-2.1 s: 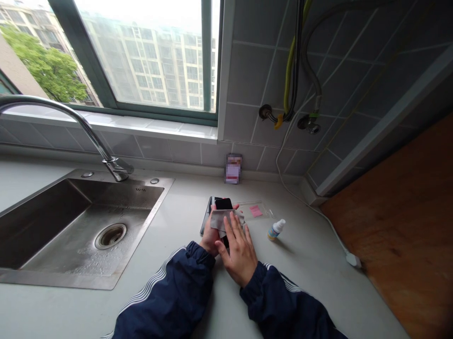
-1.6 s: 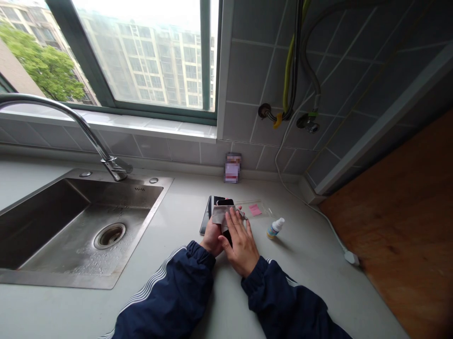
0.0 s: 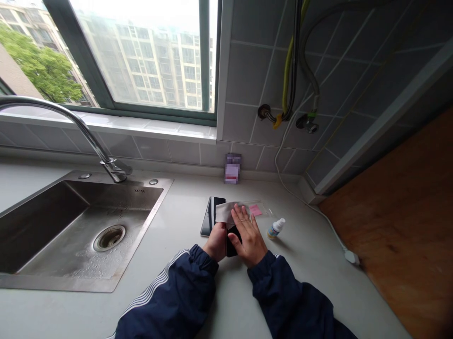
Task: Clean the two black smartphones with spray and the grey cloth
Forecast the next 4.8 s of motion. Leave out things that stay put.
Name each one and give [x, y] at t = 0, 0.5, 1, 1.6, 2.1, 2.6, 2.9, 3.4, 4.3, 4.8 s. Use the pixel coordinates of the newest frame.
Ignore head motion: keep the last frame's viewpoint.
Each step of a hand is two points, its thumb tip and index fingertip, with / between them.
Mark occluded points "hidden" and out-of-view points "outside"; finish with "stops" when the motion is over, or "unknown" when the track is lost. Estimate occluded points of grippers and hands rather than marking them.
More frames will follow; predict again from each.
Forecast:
black smartphone: [234, 233] [224, 219] [227, 222] [231, 233] [216, 215] [226, 225] [235, 237] [230, 227] [224, 217] [233, 236]
grey cloth: [229, 214] [219, 225] [222, 225] [226, 219] [213, 235] [221, 225] [235, 214] [222, 220] [219, 234] [232, 219]
left hand: [232, 216]/[238, 205] [213, 205]/[226, 198] [217, 205]/[229, 200] [226, 210]/[236, 204] [202, 202]/[214, 196] [217, 207]/[228, 201] [234, 218]/[245, 215] [223, 209]/[230, 201] [214, 205]/[222, 199] [231, 216]/[237, 207]
right hand: [228, 238]/[232, 211] [220, 248]/[220, 222] [223, 246]/[223, 220] [222, 246]/[226, 216] [215, 267]/[212, 237] [218, 253]/[220, 222] [229, 238]/[235, 210] [221, 248]/[224, 218] [215, 257]/[218, 225] [228, 236]/[235, 210]

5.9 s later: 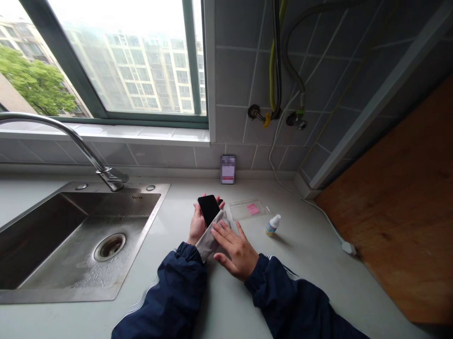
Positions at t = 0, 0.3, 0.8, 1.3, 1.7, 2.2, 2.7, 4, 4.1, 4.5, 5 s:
black smartphone: [211, 213] [227, 227] [226, 224] [211, 213] [225, 221] [229, 230] [214, 215] [227, 232] [227, 237] [221, 220] [223, 226]
grey cloth: [213, 237] [227, 222] [223, 222] [214, 235] [225, 223] [224, 222] [216, 239] [223, 227] [225, 222] [218, 237] [219, 230]
left hand: [197, 204]/[205, 195] [219, 208]/[227, 203] [215, 207]/[223, 199] [198, 203]/[206, 194] [215, 207]/[222, 199] [221, 208]/[228, 200] [204, 203]/[211, 197] [220, 207]/[236, 208] [223, 209]/[239, 211] [214, 205]/[222, 201] [217, 206]/[228, 203]
right hand: [214, 257]/[211, 230] [224, 239]/[228, 213] [220, 249]/[222, 218] [216, 254]/[212, 230] [222, 240]/[228, 214] [220, 249]/[222, 217] [213, 267]/[209, 237] [222, 244]/[219, 221] [226, 236]/[224, 215] [216, 258]/[213, 230] [219, 247]/[217, 223]

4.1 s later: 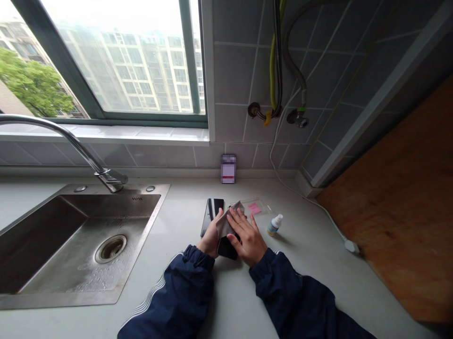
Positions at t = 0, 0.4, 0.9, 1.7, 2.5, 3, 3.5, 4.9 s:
black smartphone: [229, 237] [222, 220] [225, 227] [229, 247] [226, 262] [223, 246] [225, 244] [224, 249]
grey cloth: [226, 222] [219, 237] [221, 230] [228, 234] [227, 244] [219, 264] [223, 268] [226, 245]
left hand: [224, 209]/[241, 211] [215, 205]/[223, 201] [218, 207]/[229, 203] [224, 221]/[235, 216] [223, 239]/[232, 227] [215, 233]/[223, 222] stops
right hand: [228, 236]/[226, 215] [219, 259]/[215, 231] [221, 248]/[219, 223] [228, 249]/[226, 228] [227, 264]/[228, 235] [218, 290]/[218, 256] [221, 291]/[220, 260] [220, 267]/[221, 240]

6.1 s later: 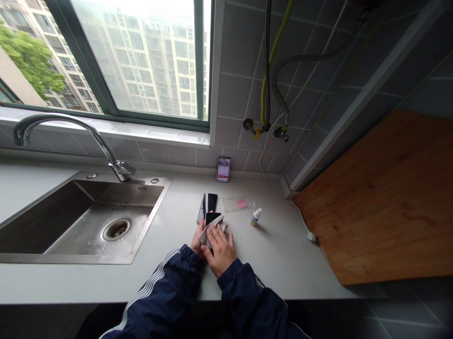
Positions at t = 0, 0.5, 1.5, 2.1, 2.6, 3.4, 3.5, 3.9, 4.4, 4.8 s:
black smartphone: [213, 230] [216, 233] [214, 238] [214, 232] [215, 230] [213, 232] [214, 232] [215, 231] [215, 242] [214, 233]
grey cloth: [212, 232] [213, 234] [216, 224] [218, 247] [215, 247] [213, 247] [214, 246] [218, 240] [213, 223] [215, 241]
left hand: [204, 218]/[214, 212] [205, 217]/[219, 214] [208, 218]/[223, 218] [207, 219]/[218, 214] [207, 219]/[220, 216] [204, 218]/[221, 217] [204, 218]/[221, 217] [207, 219]/[221, 218] [206, 218]/[221, 213] [200, 219]/[217, 215]
right hand: [203, 248]/[206, 230] [200, 255]/[204, 233] [208, 243]/[207, 225] [213, 272]/[210, 250] [211, 274]/[207, 251] [213, 260]/[209, 243] [213, 259]/[212, 239] [210, 256]/[213, 234] [207, 231]/[211, 212] [209, 264]/[205, 239]

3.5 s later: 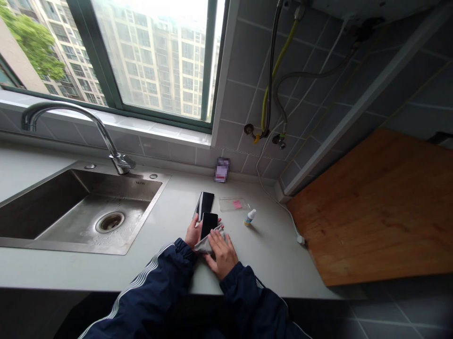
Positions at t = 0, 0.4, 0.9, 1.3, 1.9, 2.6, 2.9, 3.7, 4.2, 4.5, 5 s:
black smartphone: [209, 229] [210, 228] [209, 238] [209, 230] [209, 231] [208, 239] [209, 229] [207, 238] [209, 228] [209, 229] [210, 240]
grey cloth: [208, 242] [212, 237] [208, 220] [209, 237] [211, 245] [209, 223] [204, 252] [207, 221] [205, 240] [205, 246] [212, 224]
right hand: [206, 254]/[206, 235] [204, 252]/[208, 230] [202, 227]/[208, 210] [202, 259]/[200, 235] [206, 276]/[205, 247] [203, 234]/[207, 215] [198, 272]/[201, 243] [201, 229]/[206, 213] [194, 265]/[197, 241] [197, 275]/[198, 248] [206, 233]/[208, 216]

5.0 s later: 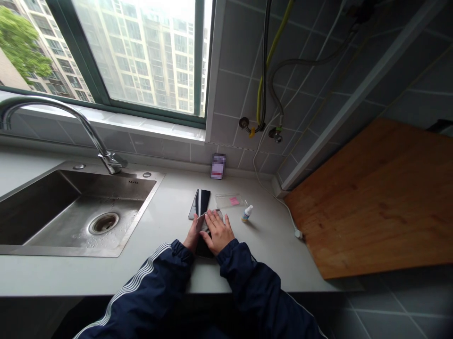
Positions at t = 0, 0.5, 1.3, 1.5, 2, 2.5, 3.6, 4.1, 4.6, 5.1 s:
black smartphone: [206, 238] [207, 229] [206, 228] [206, 229] [207, 231] hidden [224, 200] stops
grey cloth: [208, 222] [205, 235] [204, 247] [206, 245] [218, 252] [227, 245] [229, 247] [228, 248] stops
left hand: [198, 214]/[208, 210] [196, 214]/[215, 215] stops
right hand: [202, 231]/[204, 214] [195, 254]/[196, 232] [211, 260]/[204, 248] [213, 258]/[204, 244] [224, 252]/[217, 247] [231, 243]/[227, 246] [235, 242]/[230, 248] [233, 243]/[229, 247] [231, 243]/[228, 249] [229, 243]/[227, 250]

